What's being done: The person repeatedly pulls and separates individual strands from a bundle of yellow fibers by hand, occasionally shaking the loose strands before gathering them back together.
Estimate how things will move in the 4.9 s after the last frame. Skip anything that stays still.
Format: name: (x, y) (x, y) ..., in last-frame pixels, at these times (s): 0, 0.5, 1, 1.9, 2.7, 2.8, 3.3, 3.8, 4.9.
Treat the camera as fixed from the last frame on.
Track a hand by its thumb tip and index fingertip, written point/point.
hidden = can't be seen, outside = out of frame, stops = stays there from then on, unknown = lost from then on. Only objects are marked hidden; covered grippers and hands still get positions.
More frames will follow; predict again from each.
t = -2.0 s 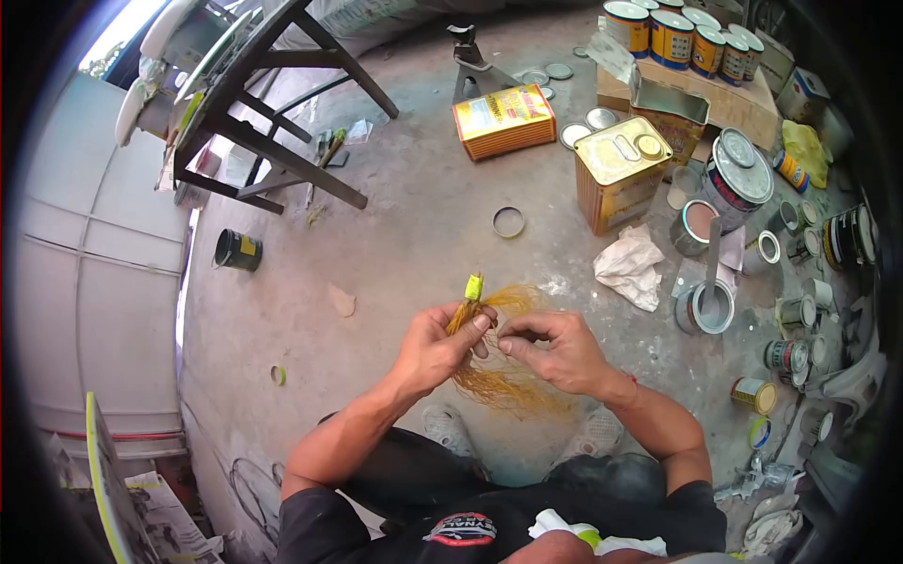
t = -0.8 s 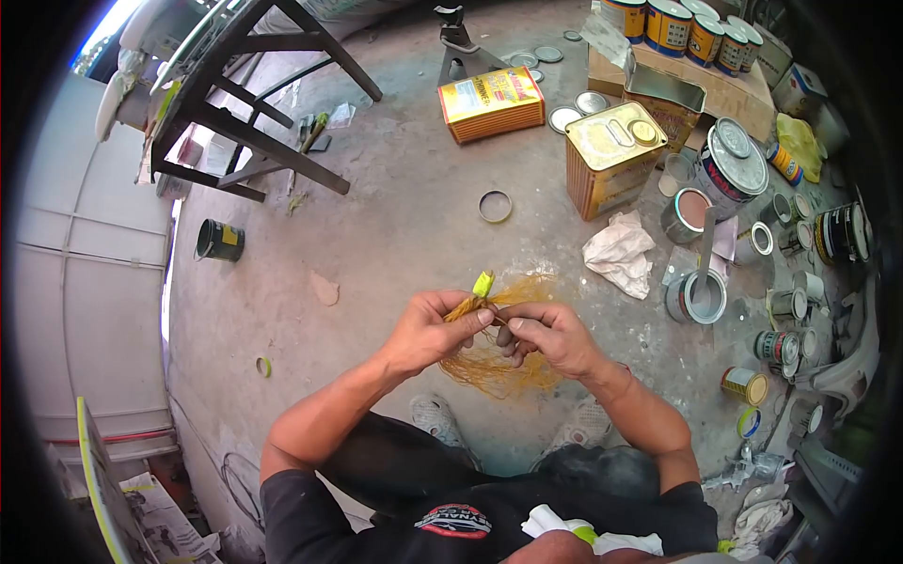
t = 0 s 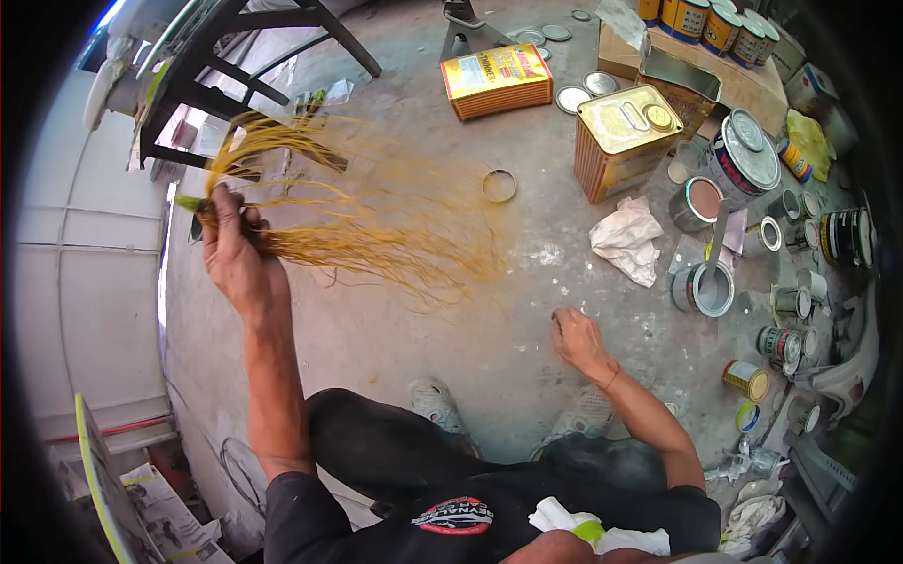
yellow fiber bundle with taped end: (219, 219) (438, 266) (477, 290) (461, 276) (246, 209) (219, 227) (421, 242) (473, 273) (326, 221)
left hand: (227, 193)/(236, 190) (461, 273)/(463, 267) (498, 311)/(498, 305) (483, 288)/(485, 286) (256, 190)/(261, 187) (221, 205)/(226, 202) (448, 258)/(448, 245) (494, 285)/(501, 282) (347, 214)/(355, 222)
right hand: (558, 325)/(558, 321) (514, 279)/(511, 264) (507, 312)/(500, 308) (505, 303)/(490, 308) (550, 311)/(544, 312) (581, 307)/(579, 308) (544, 281)/(542, 263) (518, 302)/(516, 288) (613, 286)/(613, 282)

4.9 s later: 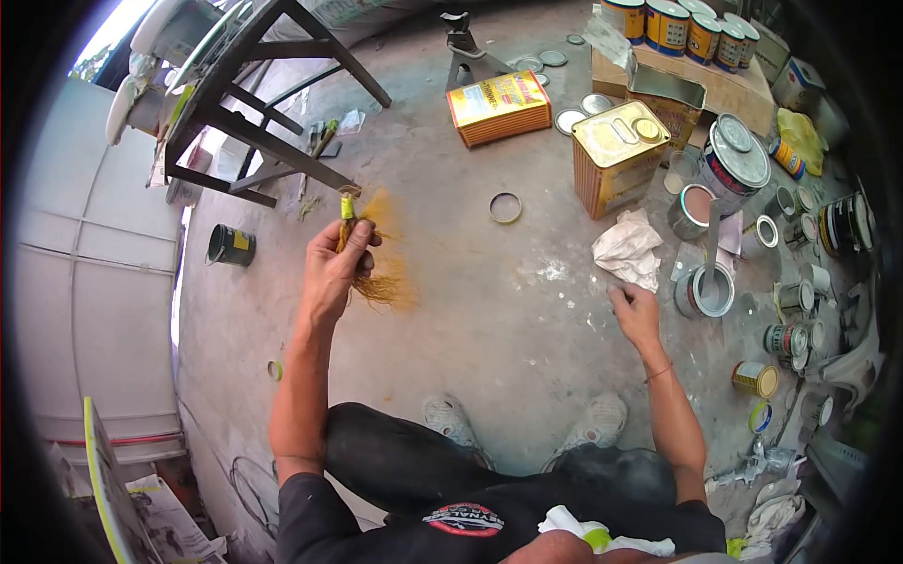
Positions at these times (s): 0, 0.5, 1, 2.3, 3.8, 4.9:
yellow fiber bundle with taped end: (347, 230) (449, 284) (468, 292) (291, 245) (248, 225) (487, 287)
left hand: (366, 224)/(373, 232) (474, 302)/(477, 304) (489, 318)/(492, 309) (299, 227)/(306, 232) (251, 211)/(256, 204) (512, 302)/(514, 301)
right hand: (613, 292)/(614, 289) (509, 308)/(500, 294) (500, 336)/(499, 327) (591, 315)/(587, 314) (565, 321)/(563, 322) (530, 314)/(515, 318)

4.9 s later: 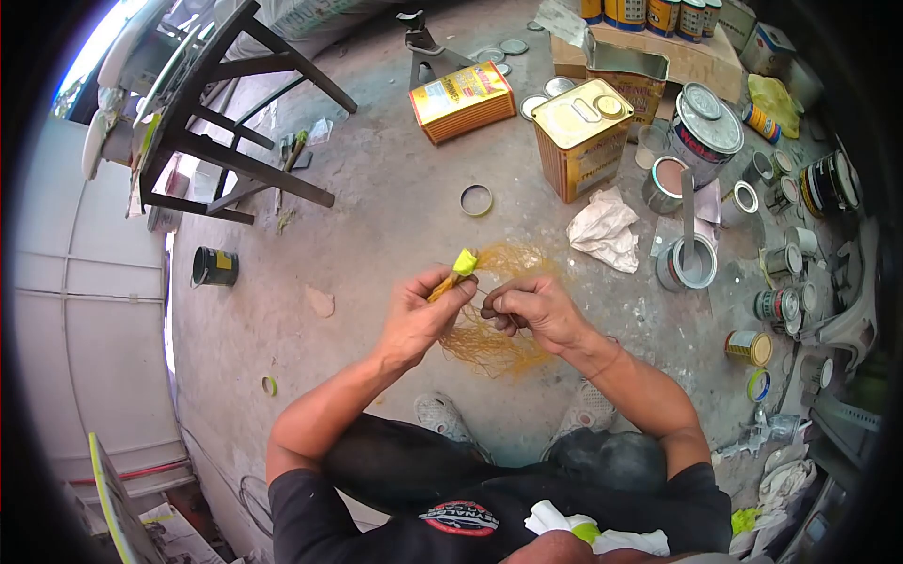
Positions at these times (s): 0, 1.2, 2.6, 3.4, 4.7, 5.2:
yellow fiber bundle with taped end: (451, 281) (424, 276) (309, 228) (437, 275) (439, 275) (447, 274)
left hand: (477, 293)/(481, 292) (451, 292)/(450, 273) (331, 227)/(328, 215) (456, 281)/(467, 277) (465, 285)/(467, 268) (465, 276)/(470, 273)
right hand: (498, 303)/(485, 308) (478, 295)/(467, 284) (567, 271)/(565, 266) (483, 295)/(475, 299) (479, 291)/(468, 304) (490, 289)/(483, 291)

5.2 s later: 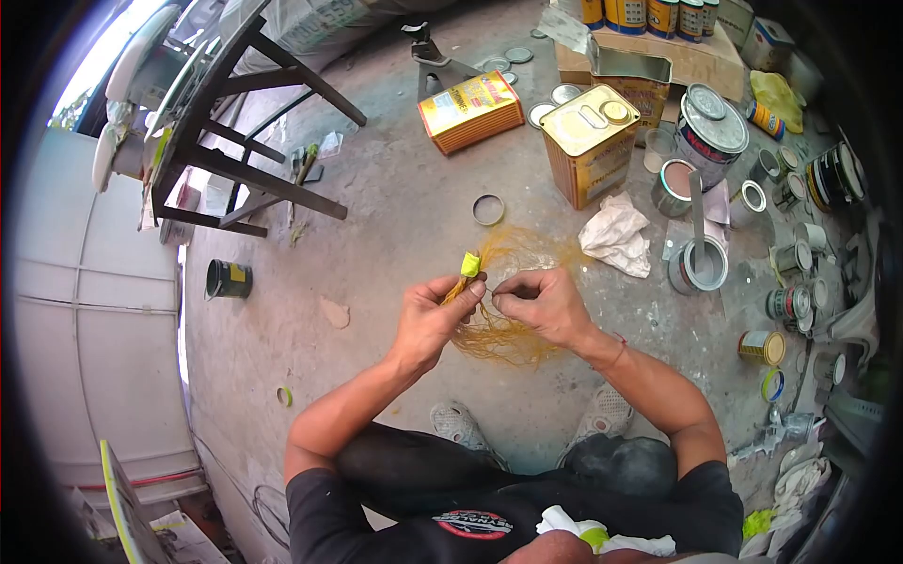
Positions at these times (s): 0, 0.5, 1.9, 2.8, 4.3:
yellow fiber bundle with taped end: (461, 283) (463, 288) (483, 314) (471, 299) (468, 294)
left hand: (480, 286)/(484, 282) (491, 298)/(490, 300) (498, 332)/(491, 337) (490, 302)/(493, 305) (492, 295)/(487, 306)
right hand: (504, 298)/(498, 299) (500, 308)/(500, 306) (511, 297)/(514, 294) (501, 312)/(490, 323) (504, 304)/(494, 309)

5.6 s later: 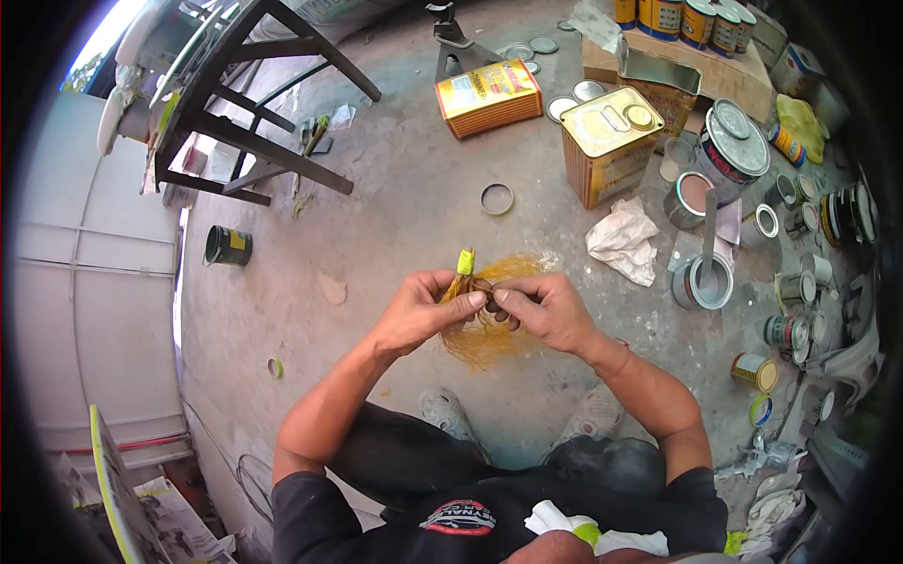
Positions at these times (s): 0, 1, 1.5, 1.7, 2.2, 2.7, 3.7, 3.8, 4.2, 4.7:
yellow fiber bundle with taped end: (460, 282) (465, 289) (461, 297) (452, 281) (253, 260) (456, 298) (466, 295) (457, 288) (228, 271) (444, 298)
left hand: (482, 295)/(488, 294) (482, 301)/(475, 303) (481, 305)/(482, 311) (474, 285)/(472, 288) (253, 238)/(266, 253) (482, 306)/(481, 314) (486, 305)/(480, 311) (471, 290)/(467, 294) (224, 249)/(234, 254) (463, 307)/(461, 314)
right hand: (500, 297)/(486, 292) (498, 304)/(497, 298) (497, 306)/(491, 321) (504, 312)/(502, 320) (633, 314)/(637, 314) (486, 312)/(481, 321) (504, 309)/(493, 315) (502, 322)/(494, 330) (626, 305)/(619, 307) (487, 303)/(480, 303)

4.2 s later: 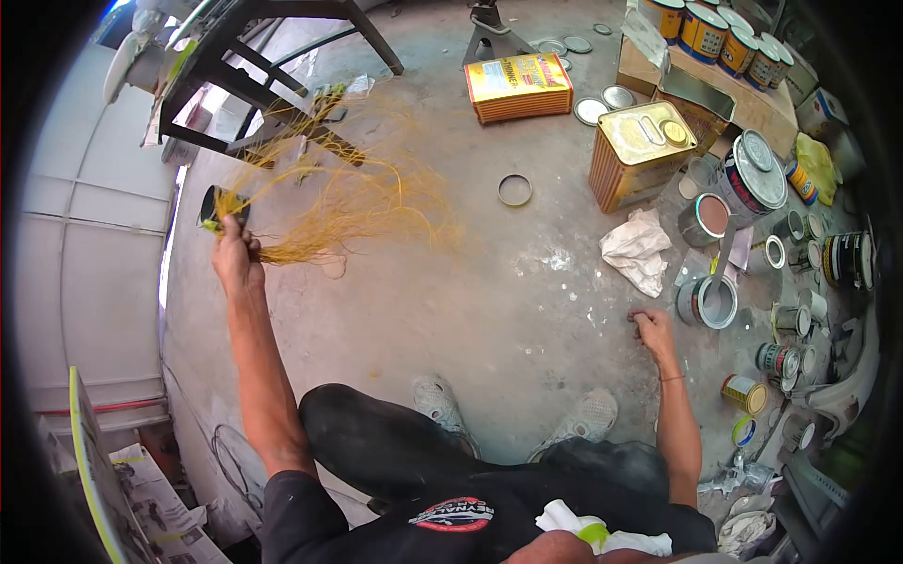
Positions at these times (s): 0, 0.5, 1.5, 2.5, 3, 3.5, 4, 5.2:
yellow fiber bundle with taped end: (230, 234) (477, 289) (266, 211) (491, 288) (496, 287) (495, 279) (495, 283) (505, 303)
left hand: (227, 210)/(238, 216) (498, 301)/(491, 308) (275, 190)/(282, 197) (515, 305)/(515, 296) (514, 302)/(519, 293) (511, 290)/(519, 296) (515, 290)/(513, 286) (515, 311)/(516, 305)
right hand: (635, 314)/(627, 315) (522, 299)/(512, 298) (607, 317)/(608, 314) (534, 304)/(520, 303) (528, 308)/(523, 300) (541, 316)/(531, 312) (529, 309)/(515, 320) (532, 313)/(514, 316)

